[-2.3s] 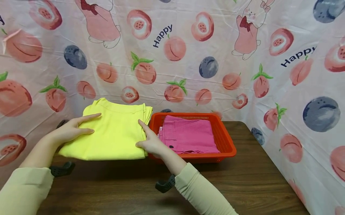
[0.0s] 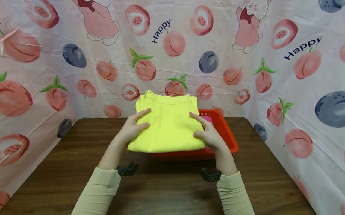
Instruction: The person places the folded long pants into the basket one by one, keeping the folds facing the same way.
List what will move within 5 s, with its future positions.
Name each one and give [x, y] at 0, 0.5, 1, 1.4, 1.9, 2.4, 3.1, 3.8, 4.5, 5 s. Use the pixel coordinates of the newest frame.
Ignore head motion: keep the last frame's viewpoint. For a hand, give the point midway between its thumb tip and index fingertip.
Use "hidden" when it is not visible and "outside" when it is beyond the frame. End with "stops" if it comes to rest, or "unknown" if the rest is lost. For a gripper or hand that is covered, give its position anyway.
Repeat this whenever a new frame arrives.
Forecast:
folded neon yellow pants: [168, 122] [178, 123] [185, 124] [185, 126] [185, 126] [183, 122] [181, 119] [175, 118] [176, 120] [179, 121]
left hand: [145, 116] [154, 116] [159, 118] [159, 120] [159, 120] [156, 117] [155, 115] [152, 114] [152, 114] [140, 114]
right hand: [185, 124] [196, 123] [202, 124] [202, 125] [203, 123] [210, 114] [212, 110] [189, 116] [189, 118] [192, 117]

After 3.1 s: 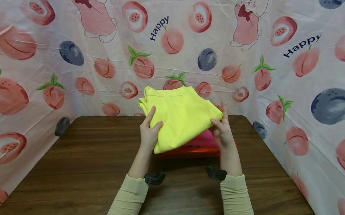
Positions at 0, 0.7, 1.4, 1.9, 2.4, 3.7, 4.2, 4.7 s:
folded neon yellow pants: [178, 118] [172, 117] [174, 119] [177, 119] [181, 120] [181, 127] stops
left hand: [153, 113] [150, 113] [150, 113] [137, 112] [128, 112] unknown
right hand: [211, 109] [187, 115] [187, 117] [190, 115] [198, 114] [205, 113] [207, 111] [204, 114]

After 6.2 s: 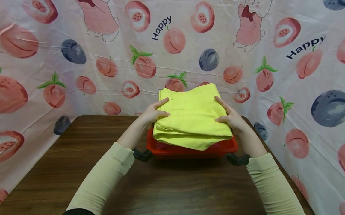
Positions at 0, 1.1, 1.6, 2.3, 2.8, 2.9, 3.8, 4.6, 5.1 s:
folded neon yellow pants: [191, 115] [191, 123] [191, 127] stops
left hand: [164, 106] [166, 115] [166, 119] [166, 122] [166, 124] [167, 123] [168, 129] [169, 131] [167, 121]
right hand: [208, 108] [205, 117] [205, 122] [204, 127] [204, 128] [205, 126] [203, 132] [200, 134] [202, 123]

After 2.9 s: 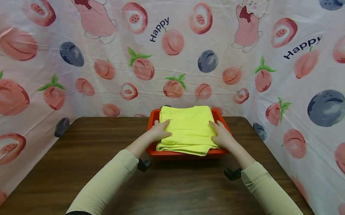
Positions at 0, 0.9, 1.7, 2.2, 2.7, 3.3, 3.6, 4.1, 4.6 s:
left hand: [165, 125] [166, 132] [167, 133] [165, 123] [168, 112] [170, 115] [169, 117] stops
right hand: [204, 128] [201, 134] [199, 136] [200, 125] [194, 115] [191, 116] [190, 117] stops

